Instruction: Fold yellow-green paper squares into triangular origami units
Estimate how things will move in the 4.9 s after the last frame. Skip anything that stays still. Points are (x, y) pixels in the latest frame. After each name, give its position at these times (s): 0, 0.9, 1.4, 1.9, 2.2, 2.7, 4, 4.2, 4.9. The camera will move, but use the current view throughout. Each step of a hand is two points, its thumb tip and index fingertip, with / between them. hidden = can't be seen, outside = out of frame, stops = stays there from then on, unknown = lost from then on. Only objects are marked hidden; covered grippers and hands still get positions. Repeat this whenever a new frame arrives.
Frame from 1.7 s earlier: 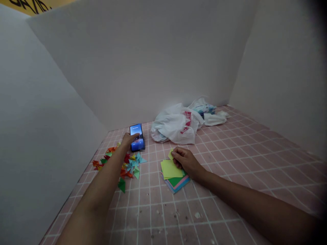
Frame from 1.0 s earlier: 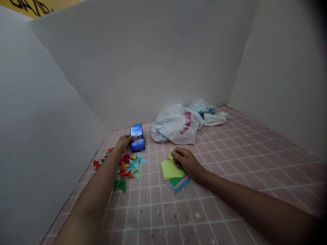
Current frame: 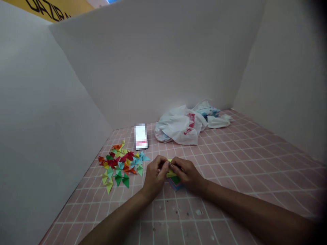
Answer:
folded yellow-green paper: (169, 164) (169, 167) (168, 170) (175, 172) stops
left hand: (169, 162)/(169, 166) (168, 163)/(166, 169) (167, 163)/(167, 169) (176, 170)/(173, 177) (177, 169)/(173, 173) (178, 171)/(172, 172) (177, 170)/(175, 176) (177, 170)/(173, 167) (176, 171)/(172, 169)
right hand: (171, 166)/(175, 172) (169, 168)/(175, 175) (169, 165)/(172, 171) (176, 171)/(181, 177) (178, 168)/(180, 174) (178, 168)/(180, 172) (179, 168)/(182, 176) (178, 167)/(179, 172) (179, 172)/(181, 175)

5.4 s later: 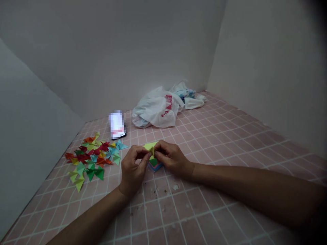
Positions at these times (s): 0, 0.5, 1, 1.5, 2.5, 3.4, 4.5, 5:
left hand: (149, 153)/(148, 154) (151, 156)/(152, 155) (148, 155)/(150, 155) (149, 153)/(149, 154) (149, 150)/(150, 152) (150, 151)/(150, 159) (155, 154)/(155, 160) (155, 156)/(156, 163)

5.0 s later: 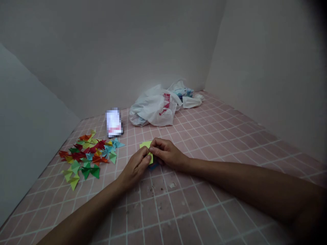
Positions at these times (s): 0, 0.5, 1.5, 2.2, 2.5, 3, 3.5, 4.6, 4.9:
left hand: (152, 154)/(153, 161) (149, 151)/(149, 161) (149, 150)/(148, 159) (149, 151)/(149, 157) (149, 153)/(148, 160) (148, 152)/(147, 161) (147, 151)/(146, 160) (147, 148)/(145, 153) (147, 149)/(146, 151)

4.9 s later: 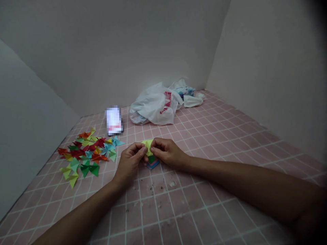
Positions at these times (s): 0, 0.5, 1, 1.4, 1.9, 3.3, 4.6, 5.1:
left hand: (148, 148)/(146, 149) (150, 150)/(149, 152) (150, 150)/(150, 154) (151, 151)/(150, 154) (152, 151)/(151, 155) (151, 150)/(145, 148) (150, 151)/(146, 149) (151, 151)/(145, 151)

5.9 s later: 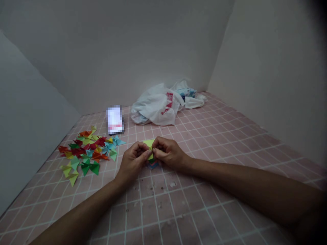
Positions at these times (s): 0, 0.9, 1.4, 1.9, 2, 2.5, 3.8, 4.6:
left hand: (153, 150)/(148, 152) (157, 153)/(154, 156) (156, 152)/(151, 158) (152, 148)/(149, 155) (151, 148)/(148, 155) (154, 151)/(149, 158) (150, 153)/(148, 163) (150, 150)/(149, 155)
right hand: (152, 151)/(154, 152) (152, 149)/(158, 155) (152, 145)/(158, 152) (150, 152)/(156, 154) (151, 151)/(157, 153) (151, 150)/(156, 152) (152, 144)/(156, 148) (153, 147)/(159, 154)

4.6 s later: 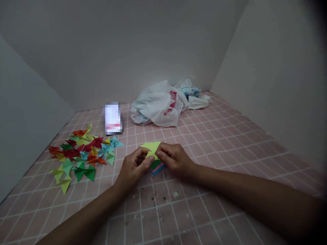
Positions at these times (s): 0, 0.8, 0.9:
right hand: (156, 153)/(162, 161) (153, 156)/(155, 159) (153, 156)/(155, 159)

